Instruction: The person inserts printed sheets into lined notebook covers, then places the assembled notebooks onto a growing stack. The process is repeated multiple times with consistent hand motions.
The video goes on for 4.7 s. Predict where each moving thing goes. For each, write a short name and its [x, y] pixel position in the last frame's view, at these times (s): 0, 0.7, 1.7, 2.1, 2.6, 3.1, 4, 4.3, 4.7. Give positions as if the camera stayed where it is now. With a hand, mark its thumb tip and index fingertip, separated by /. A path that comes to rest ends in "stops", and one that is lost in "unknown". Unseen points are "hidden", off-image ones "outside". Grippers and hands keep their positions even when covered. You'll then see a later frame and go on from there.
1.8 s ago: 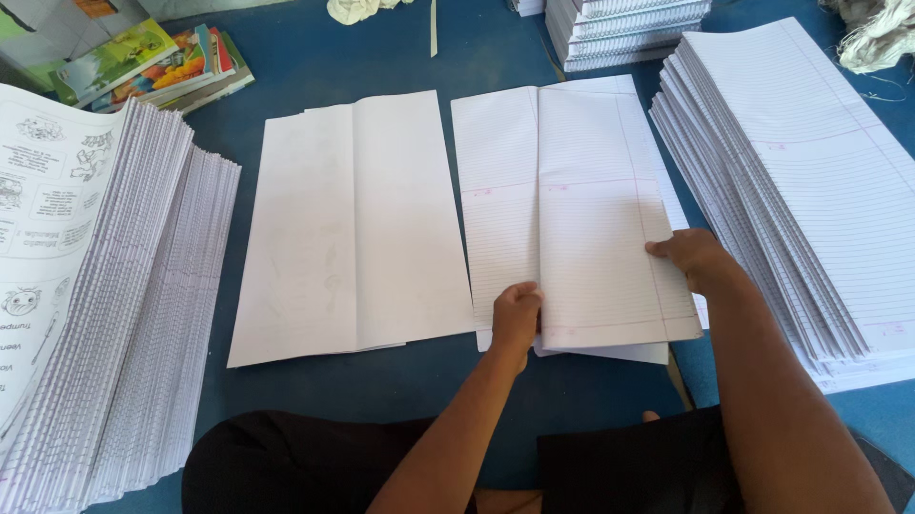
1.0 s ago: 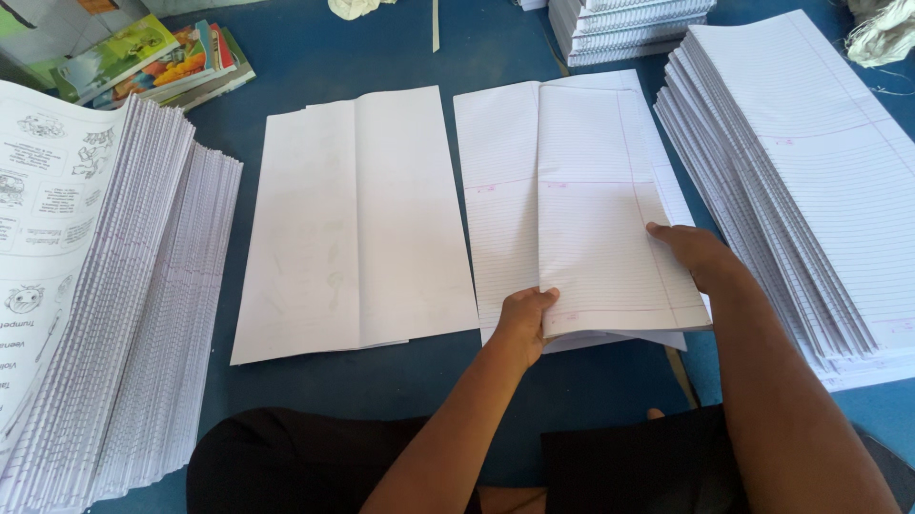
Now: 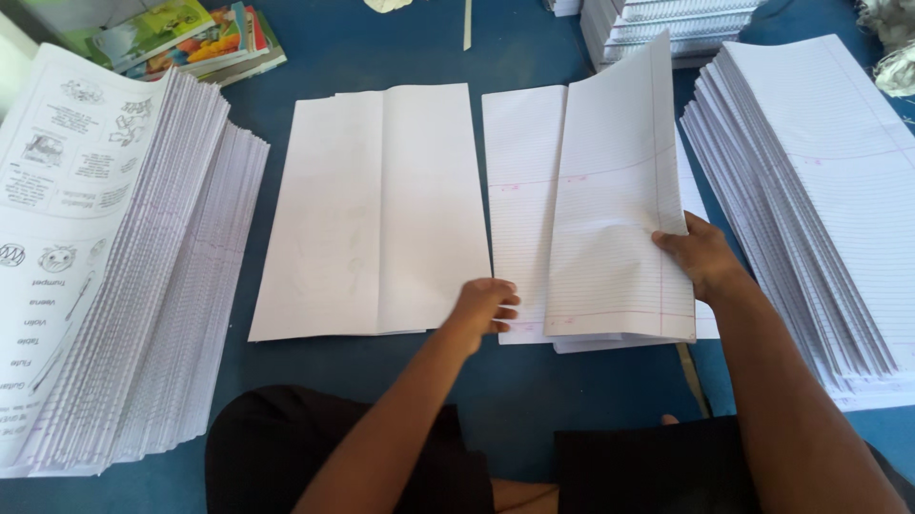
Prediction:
folded lined paper bundle: [619, 200] [508, 200] [467, 211] [466, 212] [455, 200] [432, 184] [422, 180] [429, 178] [453, 193]
printed sheet with instrument pictures: [382, 208] [382, 208] [380, 205] [377, 207] [371, 205] [353, 205] [359, 193] [378, 181] [413, 177]
left hand: [511, 289]/[514, 291] [323, 287]/[316, 288] [269, 298]/[262, 300] [262, 281]/[258, 283] [283, 281]/[275, 289] [284, 277]/[275, 287] [319, 243]/[326, 251] [355, 235]/[371, 255] [402, 247]/[411, 263]
right hand: [658, 235]/[667, 221] [538, 233]/[544, 219] [502, 250]/[510, 236] [501, 248]/[510, 237] [488, 229]/[495, 217] [469, 217]/[476, 201] [456, 204]/[461, 195] [455, 206]/[466, 198] [456, 212]/[466, 205]

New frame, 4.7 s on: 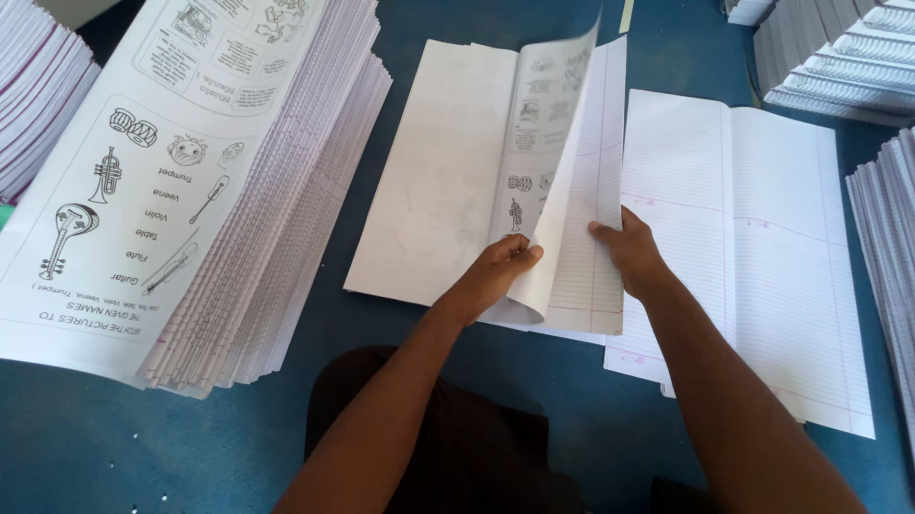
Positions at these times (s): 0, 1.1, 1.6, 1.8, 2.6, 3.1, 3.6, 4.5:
printed sheet with instrument pictures: [543, 168] [559, 191] [565, 188] [568, 187] [592, 198] [628, 161] [674, 129] [689, 114]
left hand: [541, 249]/[539, 268] [485, 255]/[488, 257] [492, 251]/[499, 257] [496, 252]/[502, 258] [515, 227]/[525, 231] [560, 138]/[565, 139] [598, 130]/[606, 119] [578, 168]/[584, 160]
right hand: [593, 223]/[598, 216] [600, 246]/[593, 240] [609, 231]/[602, 238] [615, 229]/[601, 241] [638, 252]/[634, 232] [677, 250]/[672, 221] [728, 169]/[747, 125] [717, 178]/[720, 153]

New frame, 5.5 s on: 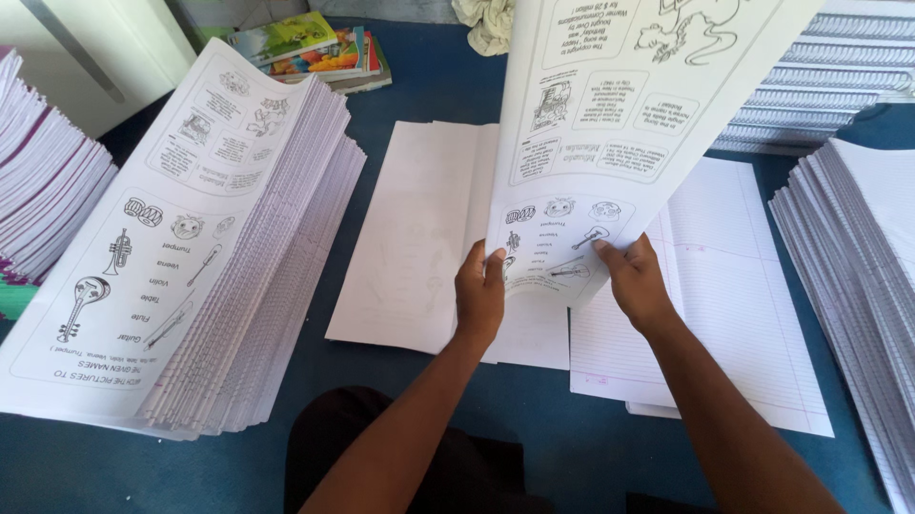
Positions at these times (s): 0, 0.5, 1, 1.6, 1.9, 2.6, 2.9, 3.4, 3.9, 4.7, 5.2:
printed sheet with instrument pictures: [608, 150] [587, 148] [494, 135] [304, 155] [234, 185] [211, 215] [213, 215] [196, 212] stops
left hand: [500, 251]/[505, 243] [497, 233]/[500, 229] [403, 167]/[410, 171] [209, 166]/[211, 167] [116, 201]/[120, 203] [105, 237]/[88, 227] [112, 237]/[88, 222] [139, 249]/[77, 210] [325, 225]/[312, 169] [542, 329]/[543, 298] [542, 345]/[544, 318]
right hand: [599, 244]/[599, 226] [597, 237]/[605, 223] [513, 199]/[523, 190] [323, 196]/[331, 185] [231, 227]/[248, 212] [199, 277]/[239, 246] [200, 271]/[249, 220] [203, 267]/[259, 227] [397, 255]/[430, 235] [607, 352]/[623, 333] [609, 399]/[617, 364]

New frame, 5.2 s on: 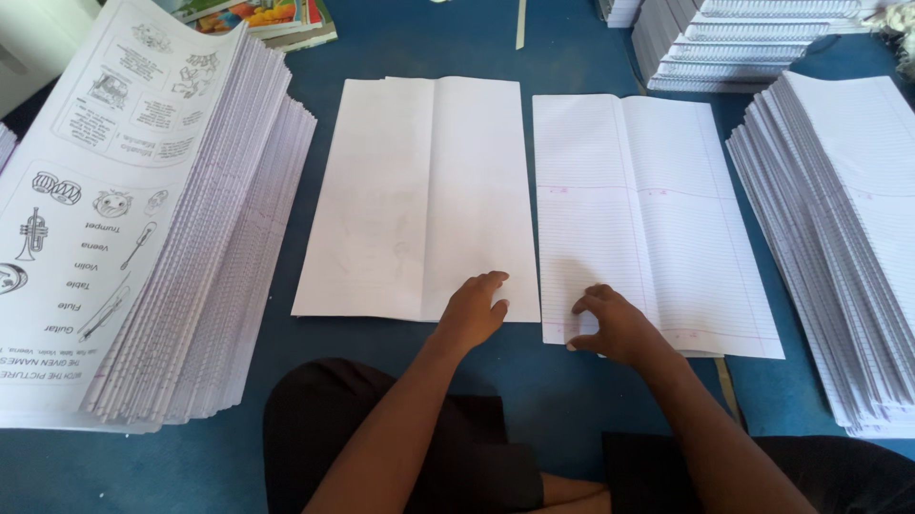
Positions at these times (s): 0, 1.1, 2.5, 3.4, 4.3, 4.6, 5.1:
large creased lined sheet: [642, 217] [642, 219] [631, 222] [639, 223] [632, 223] [631, 224] [607, 225]
folded lined paper bundle: [865, 193] [865, 193] [865, 193] outside outside [844, 166] [745, 204]
left hand: [503, 303]/[504, 275] [506, 304]/[504, 280] [549, 283]/[544, 293] [551, 285]/[549, 294] [541, 280]/[544, 288] [540, 279]/[543, 289] [534, 279]/[537, 291]
right hand: [573, 348]/[579, 313] [590, 323]/[594, 325] [741, 241]/[758, 223] [838, 271]/[857, 284] [886, 195]/[904, 173] [827, 161]/[852, 125] [734, 216]/[748, 196]

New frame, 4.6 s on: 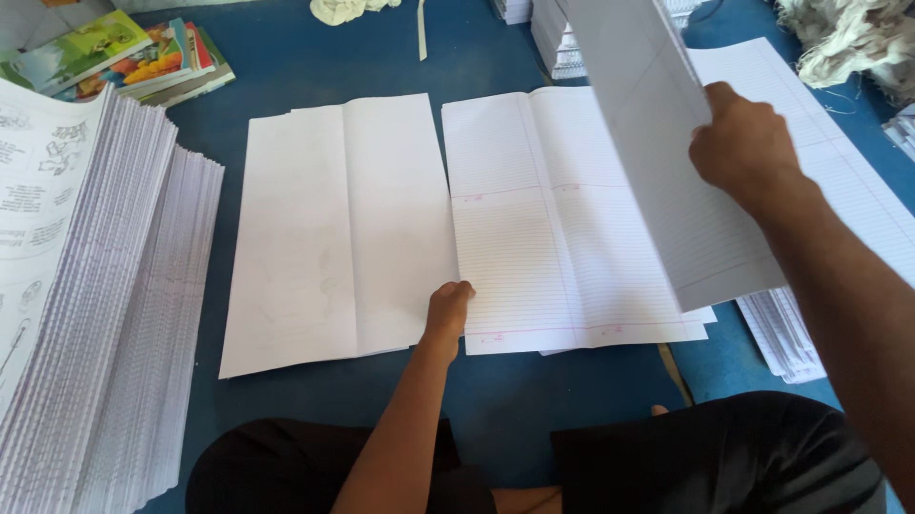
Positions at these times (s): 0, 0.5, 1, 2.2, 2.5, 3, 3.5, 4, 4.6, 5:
large creased lined sheet: [558, 214] [533, 219] [533, 223] [533, 201] [579, 200] [588, 226] [592, 227] [588, 224] stops
folded lined paper bundle: [679, 150] [608, 201] [605, 204] [615, 204] [633, 205] [658, 289] hidden hidden hidden hidden
left hand: [471, 288]/[477, 297] [465, 289]/[471, 301] [463, 293]/[468, 305] [543, 250]/[545, 258] [605, 260]/[603, 271] [640, 283]/[637, 292] [522, 276]/[508, 267] [533, 278]/[537, 281] stops
right hand: [701, 133]/[718, 94] [633, 197]/[646, 175] [631, 198]/[651, 172] [641, 216]/[651, 207] [638, 211]/[645, 223] [621, 228]/[642, 231] [636, 237]/[641, 241] [630, 237]/[641, 245] [621, 232]/[639, 244] [619, 235]/[629, 236]

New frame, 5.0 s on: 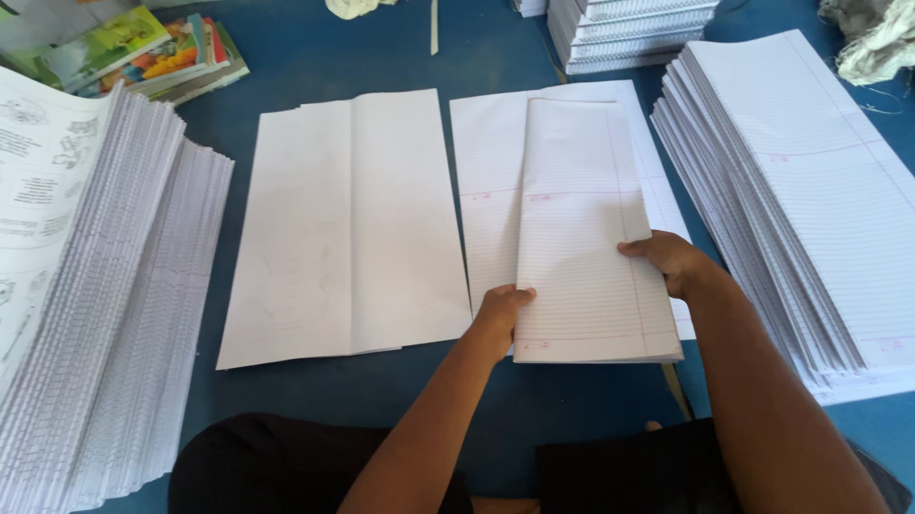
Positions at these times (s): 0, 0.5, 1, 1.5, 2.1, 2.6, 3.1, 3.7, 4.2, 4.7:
large creased lined sheet: [586, 228] [572, 225] [495, 212] [446, 227] [454, 229] [452, 230] [446, 224] [397, 200] [416, 210] [436, 251]
printed sheet with instrument pictures: [352, 220] [352, 220] [352, 220] [352, 224] [347, 223] [342, 223] [333, 223] [309, 213] [351, 192] [374, 186]
left hand: [532, 290]/[535, 293] [451, 292]/[455, 291] [293, 298]/[293, 302] [245, 318]/[234, 321] [229, 308]/[227, 315] [236, 304]/[228, 307] [242, 277]/[245, 286] [281, 250]/[288, 263] [324, 257]/[331, 261] [367, 260]/[365, 279]
right hand: [621, 245]/[633, 246] [604, 240]/[614, 229] [525, 233]/[531, 226] [478, 246]/[487, 239] [482, 257]/[493, 253] [482, 256]/[493, 251] [478, 241]/[490, 234] [427, 212]/[436, 204] [423, 214]/[433, 207] [423, 220]/[434, 217]

